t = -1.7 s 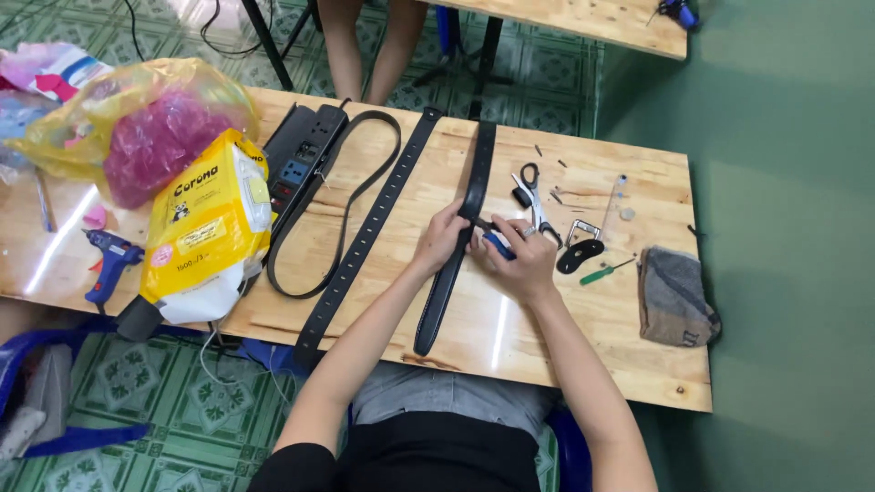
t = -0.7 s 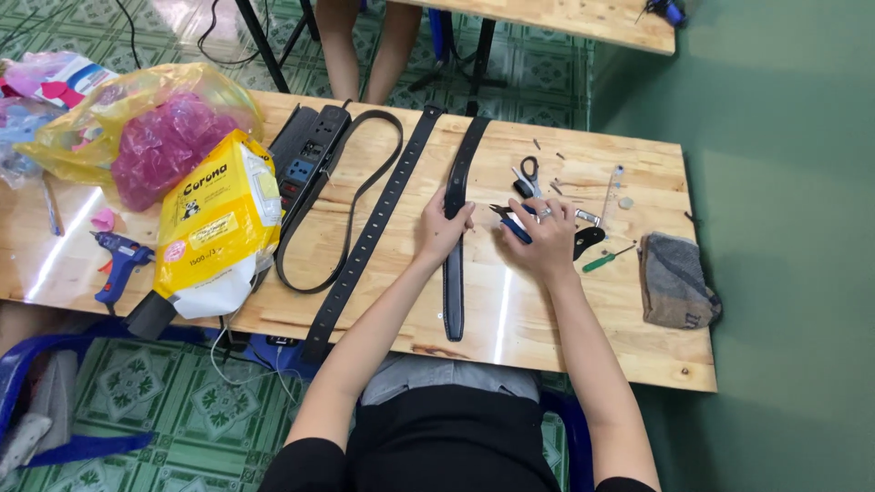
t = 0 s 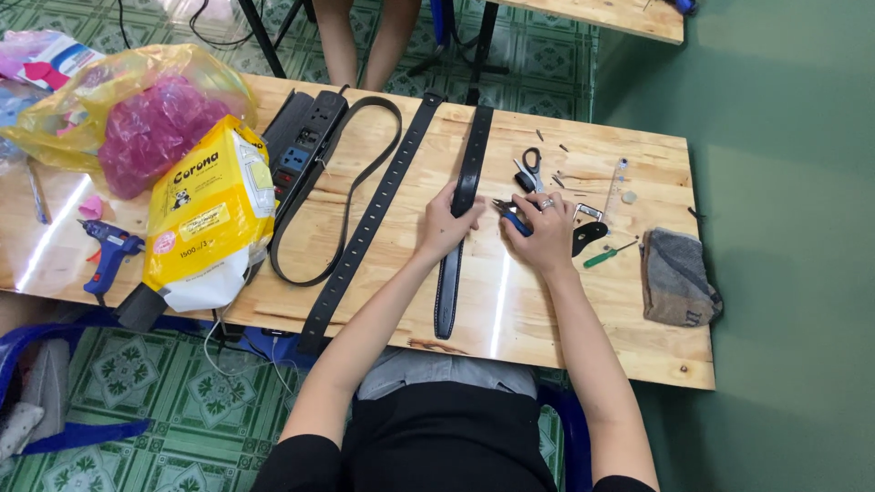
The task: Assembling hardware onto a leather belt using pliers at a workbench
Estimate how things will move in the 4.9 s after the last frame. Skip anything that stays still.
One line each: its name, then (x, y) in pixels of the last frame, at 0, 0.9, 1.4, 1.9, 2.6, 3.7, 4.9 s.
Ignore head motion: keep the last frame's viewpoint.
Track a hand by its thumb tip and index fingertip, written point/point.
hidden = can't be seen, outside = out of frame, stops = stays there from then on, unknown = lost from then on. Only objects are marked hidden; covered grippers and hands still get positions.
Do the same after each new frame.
black leather belt with pointed tip: (461, 208) (462, 217) (469, 213) (473, 213) (471, 213) (474, 210) (474, 226)
blue-handled pliers: (513, 216) (497, 229) (500, 223) (500, 221) (503, 217) (502, 218) (500, 233)
left hand: (486, 209)/(475, 189) (452, 188)/(473, 186) (465, 199)/(483, 185) (467, 200)/(482, 182) (466, 200)/(479, 180) (477, 205)/(481, 195) (475, 223)/(476, 206)
right hand: (504, 220)/(513, 199) (490, 231)/(497, 212) (493, 222)/(501, 207) (492, 220)/(501, 206) (494, 221)/(505, 205) (495, 223)/(506, 206) (487, 232)/(494, 212)

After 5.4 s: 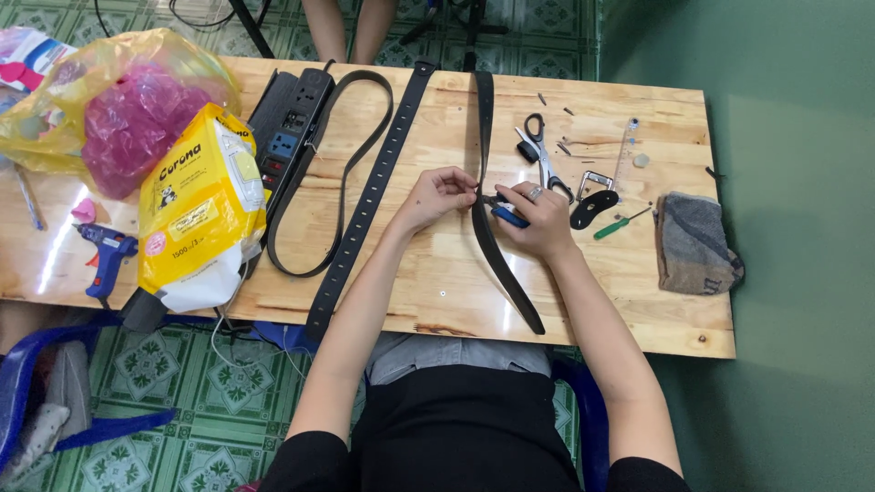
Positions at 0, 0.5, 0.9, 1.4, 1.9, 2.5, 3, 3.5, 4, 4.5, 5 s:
black leather belt with pointed tip: (479, 200) (479, 198) (478, 196) (480, 192) (480, 194) (481, 192) (482, 191) (463, 182) (440, 177) (458, 178) (459, 176)
blue-handled pliers: (505, 209) (504, 201) (504, 199) (506, 193) (507, 190) (514, 181) (518, 183) (518, 179) (516, 172) (517, 170) (528, 187)
left hand: (478, 201)/(476, 182) (476, 192)/(479, 182) (473, 190)/(478, 180) (469, 188)/(480, 178) (470, 188)/(481, 177) (486, 202)/(480, 177) (478, 199)/(482, 174) (463, 180)/(473, 164) (447, 166)/(439, 146) (466, 177)/(470, 162) (465, 179)/(470, 164)
right hand: (492, 210)/(497, 189) (497, 202)/(500, 182) (498, 202)/(503, 182) (501, 198)/(516, 196) (501, 195)/(515, 196) (510, 193)/(514, 186) (503, 192)/(514, 188) (508, 189)/(517, 188) (507, 187)/(514, 179) (507, 186)/(512, 175) (522, 193)/(528, 194)

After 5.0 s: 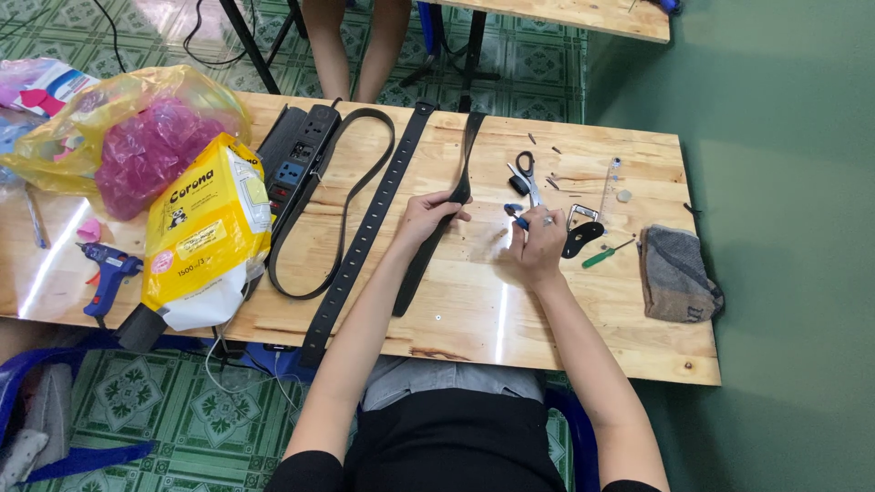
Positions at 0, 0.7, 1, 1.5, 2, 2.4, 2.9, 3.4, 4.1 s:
black leather belt with pointed tip: (455, 205) (464, 214) stops
blue-handled pliers: (520, 216) (533, 224) (507, 232) (492, 238) (495, 232) (493, 231) (490, 232) (491, 230) (493, 223)
left hand: (461, 208)/(465, 193) (462, 221)/(471, 216) (464, 209)/(470, 213) (467, 203)/(473, 214) (470, 206)/(474, 217) (472, 211)/(477, 217) (476, 219)/(475, 213) (472, 212)/(471, 215) (469, 210)/(471, 209)
right hand: (514, 221)/(520, 222) (522, 218)/(529, 223) (502, 234)/(510, 231) (495, 242)/(489, 205) (497, 243)/(490, 201) (497, 244)/(492, 200) (493, 243)/(488, 202) (494, 239)/(498, 229) (494, 232)/(502, 232)

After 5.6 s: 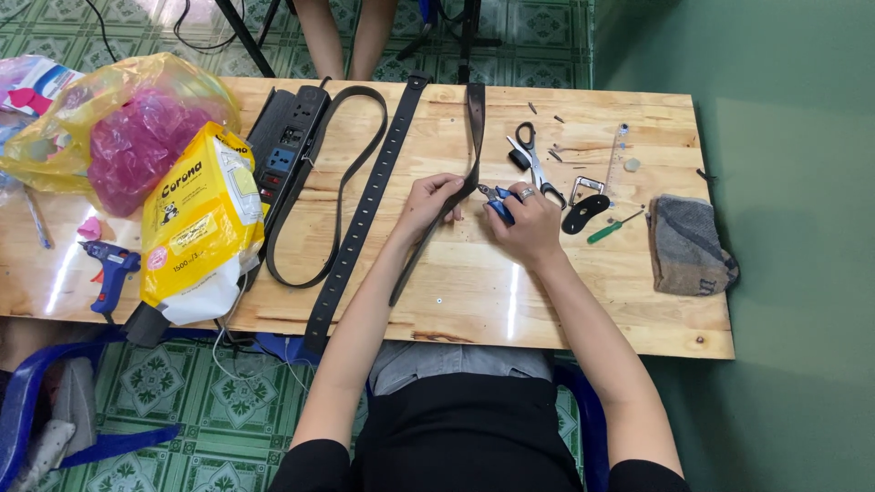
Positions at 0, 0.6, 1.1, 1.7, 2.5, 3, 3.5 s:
left hand: (463, 181)/(471, 180) (465, 188)/(473, 185) (470, 192)/(475, 187) (469, 198)/(474, 189) (473, 200)/(474, 185) (473, 202)/(473, 191) (470, 194)/(476, 193)

